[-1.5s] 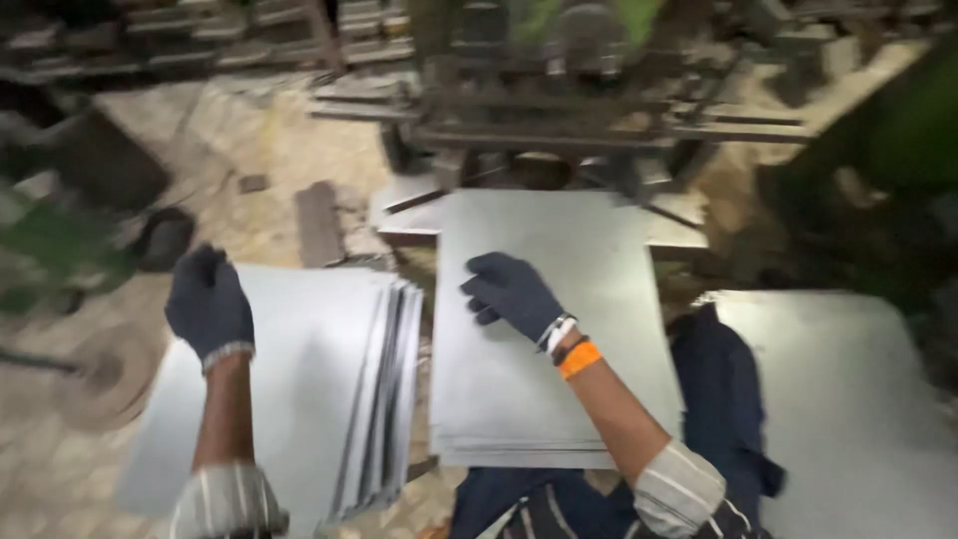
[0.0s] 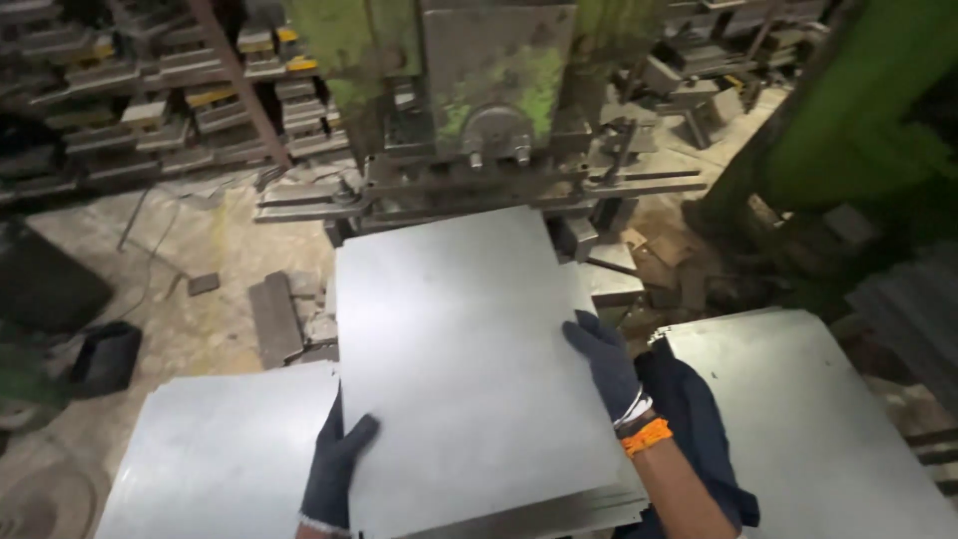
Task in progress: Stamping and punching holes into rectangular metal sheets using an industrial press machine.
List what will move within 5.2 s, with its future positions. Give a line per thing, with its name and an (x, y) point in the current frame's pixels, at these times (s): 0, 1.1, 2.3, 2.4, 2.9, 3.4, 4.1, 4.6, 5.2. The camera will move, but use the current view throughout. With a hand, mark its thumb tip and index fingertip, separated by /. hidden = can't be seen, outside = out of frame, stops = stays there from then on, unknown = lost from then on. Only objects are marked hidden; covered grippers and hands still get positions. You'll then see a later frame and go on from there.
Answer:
rectangular metal sheet: (467, 371) (505, 263) (501, 265) (507, 265) (519, 392) (530, 421) stops
rectangular metal sheet: (225, 457) (225, 457) (225, 457) (225, 457) (225, 457) (225, 457) (225, 457) (252, 492) (477, 354)
left hand: (373, 427)/(348, 389) (430, 256)/(410, 254) (427, 250)/(407, 251) (427, 247)/(410, 250) (428, 407)/(412, 393) (302, 400)/(293, 387) (227, 498)/(176, 502) (244, 474)/(211, 480) (374, 367)/(383, 371)
right hand: (572, 332)/(571, 318) (582, 225)/(587, 216) (569, 242)/(572, 235) (571, 238)/(575, 228) (602, 341)/(593, 327) (597, 320)/(588, 309) (353, 462)/(318, 476) (294, 485)/(320, 459) (572, 314)/(567, 292)

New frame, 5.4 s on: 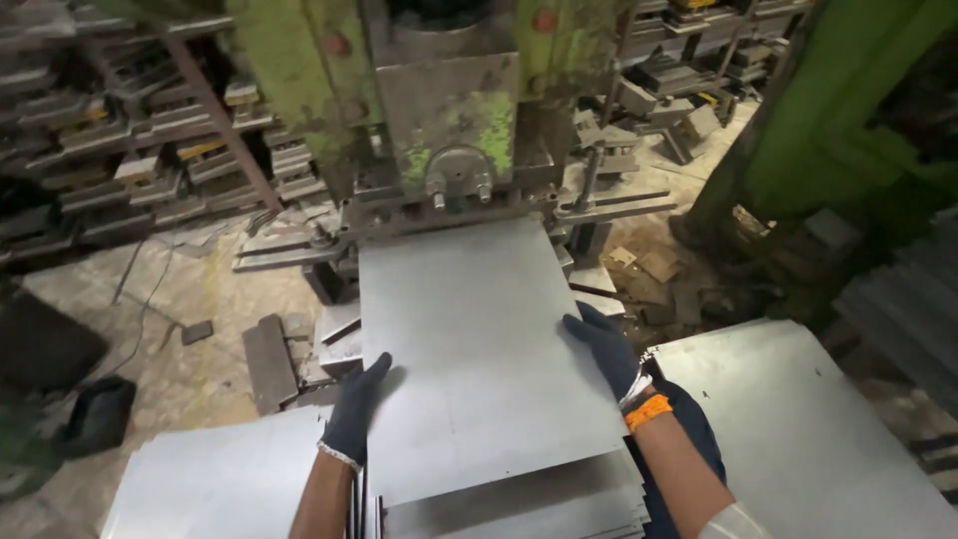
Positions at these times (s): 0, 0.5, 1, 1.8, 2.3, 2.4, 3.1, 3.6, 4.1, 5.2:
rectangular metal sheet: (482, 356) (462, 301) (462, 300) (454, 312) (461, 305) (462, 316) (489, 410) stops
rectangular metal sheet: (217, 487) (217, 487) (217, 487) (217, 487) (217, 487) (217, 487) (217, 487) (217, 487) (217, 487) outside
left hand: (389, 366)/(393, 372) (391, 284)/(366, 292) (388, 281)/(375, 291) (387, 281)/(369, 292) (390, 281)/(370, 289) (385, 295)/(368, 302) (390, 430)/(366, 422) (375, 433)/(348, 417) outside (239, 535)/(182, 534)
right hand: (573, 324)/(572, 307) (529, 252)/(536, 237) (530, 252)/(538, 240) (533, 255)/(538, 246) (535, 247)/(542, 233) (537, 264)/(546, 249) (573, 382)/(597, 366) (522, 404)/(533, 340) (279, 481)/(286, 474) (319, 494)/(351, 483)

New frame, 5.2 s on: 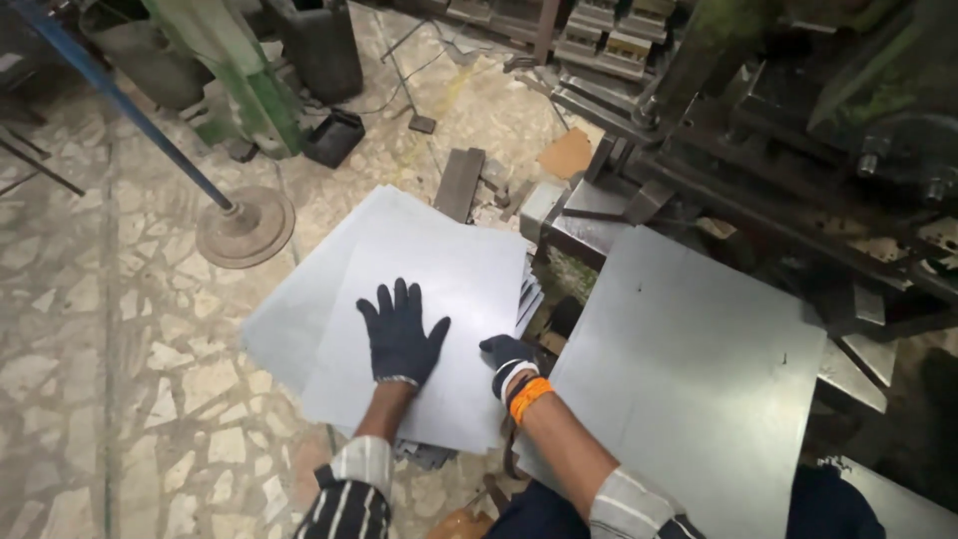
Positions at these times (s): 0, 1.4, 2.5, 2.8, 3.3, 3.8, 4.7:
rectangular metal sheet: (419, 322) (772, 343) (788, 293) (777, 293) (762, 290) (767, 317) (681, 450)
left hand: (450, 322)/(414, 288) (683, 299)/(658, 282) (718, 224)/(685, 222) (715, 224)/(680, 224) (701, 211)/(669, 220) (712, 247)/(664, 238) (433, 216)/(399, 192)
right hand: (484, 334)/(502, 344) (874, 388)/(891, 380) (893, 307)/(908, 300) (878, 303)/(889, 299) (876, 301)/(885, 299) (877, 336)/(894, 325) (535, 338)/(540, 314)

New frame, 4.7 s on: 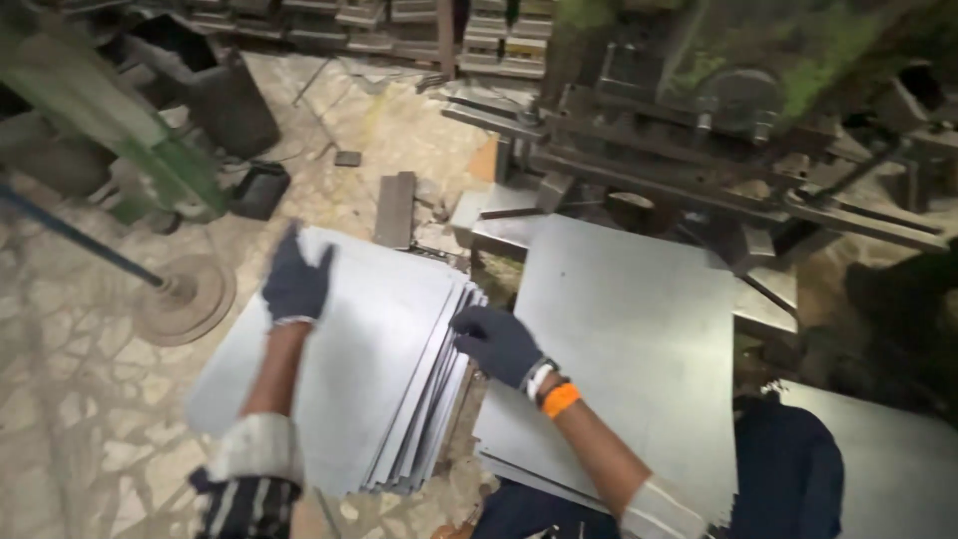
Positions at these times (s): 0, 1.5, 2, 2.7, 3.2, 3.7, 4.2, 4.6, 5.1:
rectangular metal sheet: (337, 359) (624, 321) (646, 256) (648, 254) (648, 255) (650, 269) (604, 381) stops
left hand: (333, 245)/(294, 228) (546, 312)/(537, 296) (578, 219)/(562, 209) (597, 206)/(572, 203) (603, 204)/(579, 201) (602, 233)/(570, 222) (476, 306)/(466, 286) (345, 311)/(335, 294) (307, 383)/(267, 363)
right hand: (455, 343)/(457, 319) (740, 340)/(741, 326) (752, 255)/(756, 247) (748, 248)/(759, 242) (749, 246)/(756, 238) (742, 271)/(759, 252) (746, 357)/(761, 376) (496, 340)/(498, 327) (398, 401)/(423, 383)

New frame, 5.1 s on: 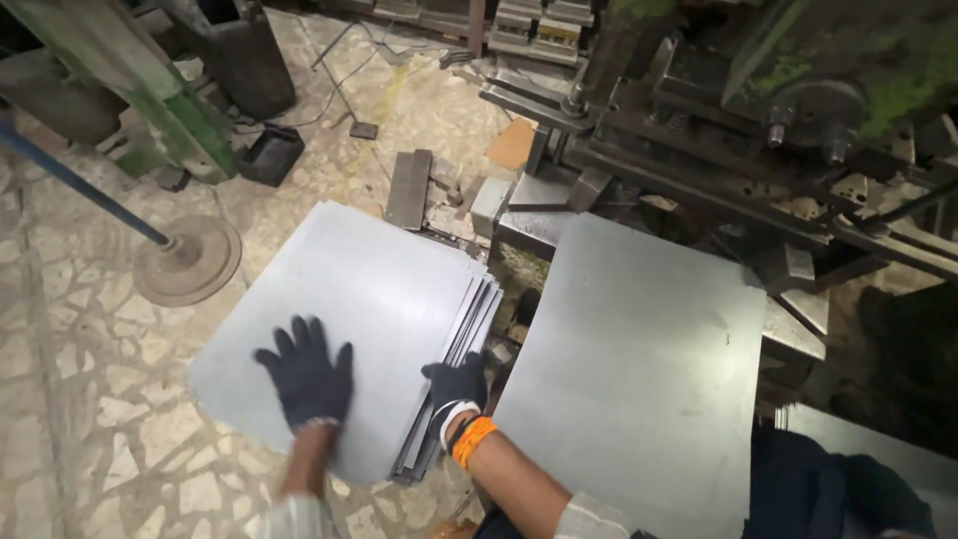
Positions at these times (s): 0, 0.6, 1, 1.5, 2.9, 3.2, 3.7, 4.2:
rectangular metal sheet: (341, 337) (375, 343) (527, 331) (697, 315) (712, 257) (705, 263) (721, 280) (669, 395)
left hand: (342, 345)/(305, 320) (306, 322)/(311, 326) (434, 326)/(429, 313) (629, 286)/(607, 272) (658, 200)/(629, 195) (649, 203)/(624, 196) (667, 227)/(627, 215) (562, 311)/(549, 283)
right hand: (431, 373)/(456, 358) (427, 341)/(439, 336) (648, 337)/(642, 316) (814, 338)/(832, 327) (825, 264)/(835, 259) (823, 255)/(829, 250) (823, 284)/(833, 272) (780, 417)/(809, 408)

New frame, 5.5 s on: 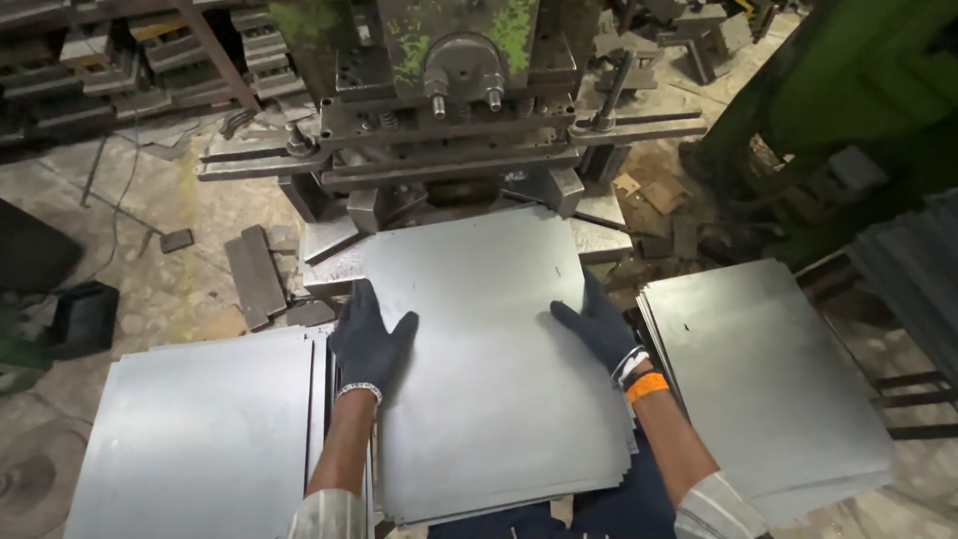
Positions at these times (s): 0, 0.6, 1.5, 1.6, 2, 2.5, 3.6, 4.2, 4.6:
rectangular metal sheet: (491, 359) (486, 369) (543, 378) (556, 373) (644, 375) (773, 378) stops
stack of metal sheets: hidden hidden (407, 256) (407, 256) (407, 256) (407, 256) (483, 370) (509, 375) (587, 388)
left hand: (417, 318)/(366, 283) (425, 332)/(365, 289) (467, 322)/(428, 276) (470, 323)/(435, 277) (569, 331)/(562, 339) (766, 381)/(705, 339) (404, 387)/(353, 351) (414, 372)/(399, 378) (492, 378)/(460, 333)
right hand: (542, 301)/(576, 263) (553, 310)/(574, 282) (635, 331)/(638, 317) (652, 335)/(655, 317) (769, 302)/(769, 302) (841, 308)/(867, 294) (543, 298)/(579, 277) (587, 316)/(590, 326) (681, 344)/(678, 355)

